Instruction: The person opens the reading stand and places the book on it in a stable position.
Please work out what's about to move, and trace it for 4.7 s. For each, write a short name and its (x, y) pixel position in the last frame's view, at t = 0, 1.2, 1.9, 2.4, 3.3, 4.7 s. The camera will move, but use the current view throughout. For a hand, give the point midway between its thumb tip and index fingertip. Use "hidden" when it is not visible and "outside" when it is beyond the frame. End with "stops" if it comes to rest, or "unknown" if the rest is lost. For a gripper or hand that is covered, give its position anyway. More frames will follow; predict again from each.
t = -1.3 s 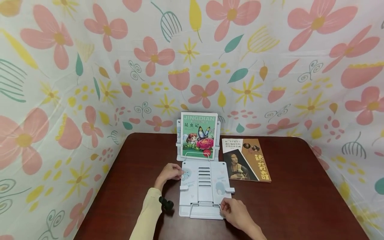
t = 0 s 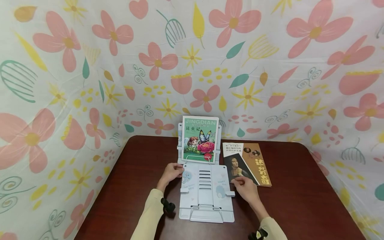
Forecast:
white folding reading stand: (205, 190) (207, 189) (207, 199) (208, 201) (201, 196) (197, 193)
left hand: (189, 169) (187, 169) (183, 186) (184, 189) (190, 166) unknown
right hand: (238, 182) (240, 168) (246, 185) (248, 189) (228, 208) (221, 205)

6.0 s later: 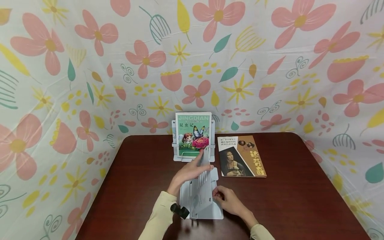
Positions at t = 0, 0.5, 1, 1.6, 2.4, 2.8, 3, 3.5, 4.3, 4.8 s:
white folding reading stand: (202, 185) (201, 184) (201, 184) (201, 184) (200, 183) (198, 182) (199, 181) (200, 176) (196, 170) (195, 173)
left hand: (214, 156) (213, 156) (209, 151) (204, 157) (198, 159) (190, 162) (187, 164) (183, 169) (179, 174) (227, 179)
right hand: (219, 197) (220, 198) (219, 197) (215, 201) (209, 208) (220, 204) (225, 201) (232, 184) (229, 166) (257, 163)

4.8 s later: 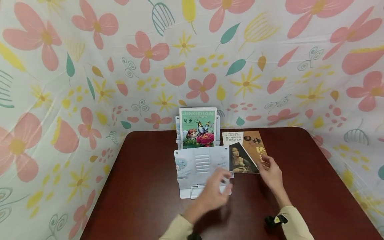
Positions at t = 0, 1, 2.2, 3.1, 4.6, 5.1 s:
orange and white book with portrait: (246, 151) (257, 156) (277, 156) (223, 144) (205, 159) (204, 165)
left hand: (234, 177) (253, 163) (251, 157) (201, 152) (187, 167) (188, 172)
right hand: (264, 160) (284, 176) (293, 169) (251, 146) (234, 160) (233, 165)

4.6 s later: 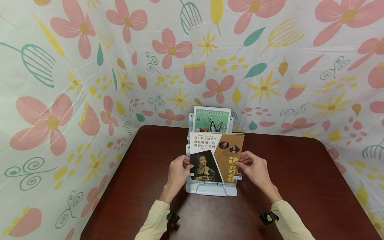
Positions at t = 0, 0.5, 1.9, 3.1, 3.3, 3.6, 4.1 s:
white folding reading stand: (212, 186) (212, 186) (227, 190) (258, 193) (260, 190) (260, 178) hidden
orange and white book with portrait: (215, 158) (214, 164) (229, 165) (265, 169) (268, 165) (267, 155) hidden
left hand: (198, 164) (197, 168) (207, 182) (238, 184) (242, 182) (246, 175) unknown
right hand: (244, 161) (243, 166) (259, 183) (294, 190) (294, 187) (291, 177) unknown

